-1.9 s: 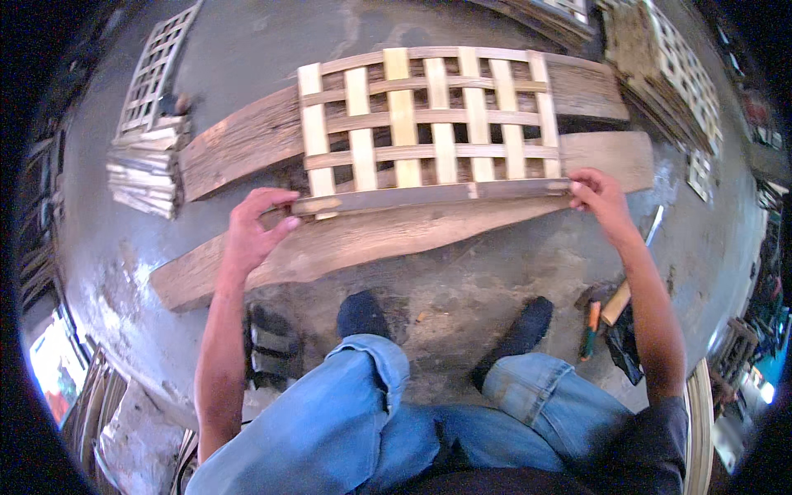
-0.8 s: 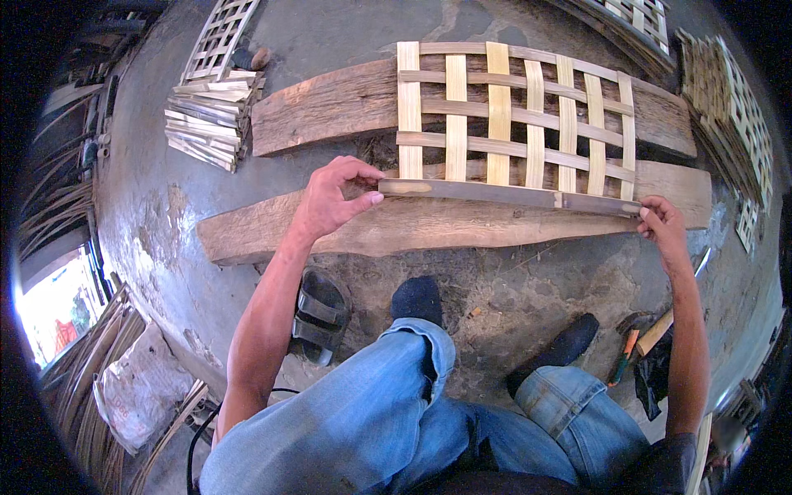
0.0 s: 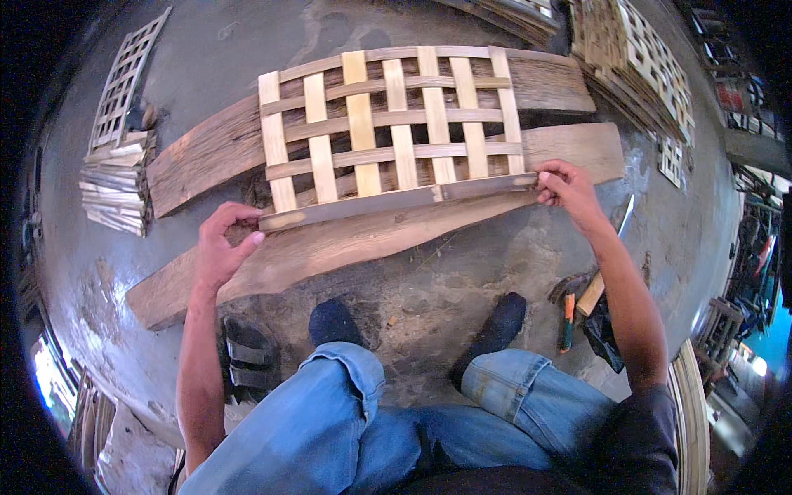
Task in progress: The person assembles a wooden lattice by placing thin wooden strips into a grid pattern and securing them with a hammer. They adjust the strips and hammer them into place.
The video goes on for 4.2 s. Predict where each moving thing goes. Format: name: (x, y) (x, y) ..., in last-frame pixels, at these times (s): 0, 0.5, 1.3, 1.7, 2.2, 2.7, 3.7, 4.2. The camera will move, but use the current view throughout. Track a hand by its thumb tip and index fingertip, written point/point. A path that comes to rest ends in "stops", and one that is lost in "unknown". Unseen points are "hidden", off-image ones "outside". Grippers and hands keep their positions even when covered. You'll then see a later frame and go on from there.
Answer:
left hand: (259, 236)/(257, 215) (261, 233)/(255, 214) (261, 232)/(259, 213) (264, 231)/(259, 212) (267, 232)/(263, 214) (266, 234)/(262, 216) (256, 230)/(254, 211) (243, 218)/(240, 202)
right hand: (542, 174)/(536, 171) (540, 180)/(535, 175) (539, 180)/(537, 176) (541, 181)/(538, 176) (545, 181)/(543, 178) (545, 179)/(542, 176) (554, 252)/(556, 248) outside

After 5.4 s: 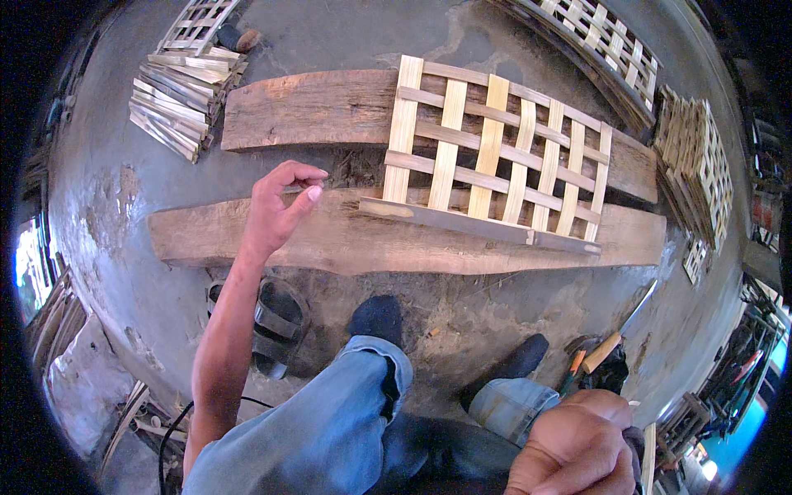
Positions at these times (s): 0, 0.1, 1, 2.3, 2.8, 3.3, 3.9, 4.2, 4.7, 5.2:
dark bamboo strip: (489, 229) (489, 229) (489, 229) (472, 222) (483, 225) stops
left hand: (318, 190)/(319, 178) (318, 190)/(319, 176) (336, 204)/(335, 192) (337, 198)/(337, 176) (341, 206)/(343, 186) (344, 208)/(344, 191) (345, 207)/(344, 190) (346, 216)/(347, 191) stops
right hand: outside outside (516, 286)/(519, 277) (597, 254)/(592, 242) stops

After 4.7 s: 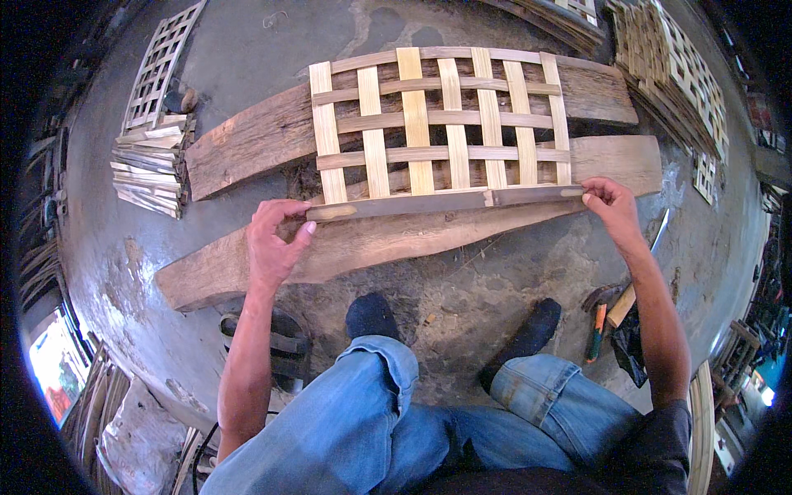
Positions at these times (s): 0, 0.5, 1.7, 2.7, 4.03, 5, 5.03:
left hand: (312, 226)/(303, 207) (312, 225)/(305, 207) (309, 222)/(305, 201) (332, 222)/(325, 204) (344, 219)/(339, 192) (331, 220)/(318, 206) (335, 219)/(321, 204)
right hand: (585, 198)/(583, 188) (586, 197)/(583, 185) (554, 170)/(554, 152) (355, 208)/(356, 199) (360, 218)/(349, 209) (596, 324)/(603, 315) (598, 323)/(604, 315)

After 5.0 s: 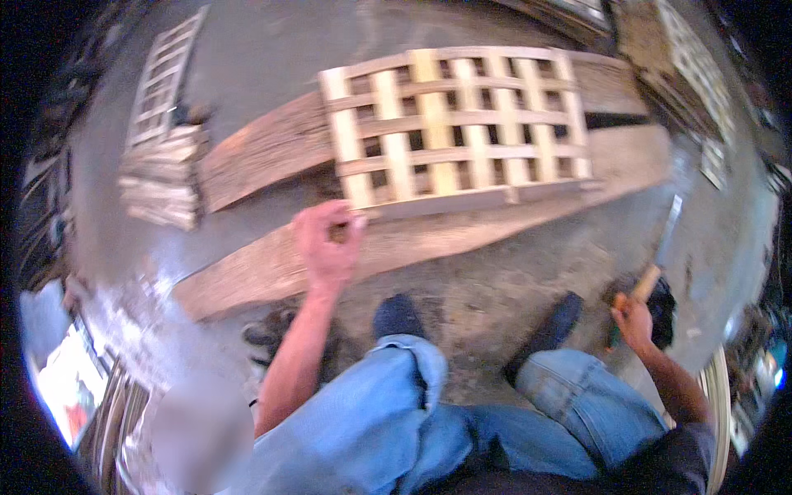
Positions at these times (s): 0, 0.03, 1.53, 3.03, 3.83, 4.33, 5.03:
claw hammer with orange and green handle: (620, 307) (621, 307) (422, 222) (421, 225) (623, 197) (622, 194) (625, 189)
left hand: (354, 221)/(340, 207) (358, 220)/(344, 206) (370, 215)/(354, 201) (368, 214)/(351, 200) (362, 215)/(345, 192) (341, 219)/(324, 192) (346, 225)/(337, 208)
right hand: (613, 312)/(619, 303) (615, 311)/(621, 304) (409, 235)/(418, 219) (401, 235)/(412, 216) (600, 190)/(611, 194) (603, 184)/(612, 193) (603, 184)/(611, 186)

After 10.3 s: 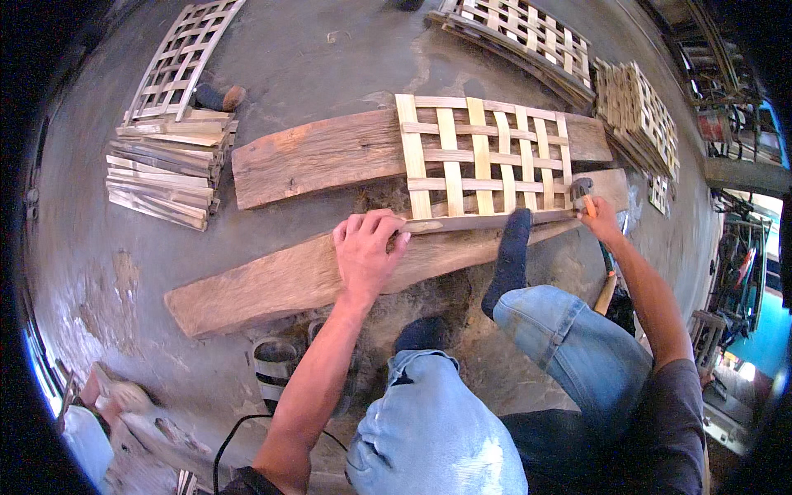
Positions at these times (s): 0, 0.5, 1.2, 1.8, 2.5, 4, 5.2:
claw hammer with orange and green handle: (590, 210) (609, 197) (472, 243) (466, 237) (489, 242) (461, 243) (612, 272)
left hand: (403, 239)/(398, 226) (402, 240)/(396, 227) (402, 233)/(396, 224) (406, 231)/(387, 212) (405, 231)/(385, 213) (403, 228)/(381, 210) (388, 221)/(368, 205)
right hand: (577, 215)/(585, 208) (596, 198)/(599, 198) (465, 248)/(466, 248) (460, 240)/(462, 236) (468, 241)/(469, 241) (449, 248)/(452, 248) (609, 276)/(610, 269)

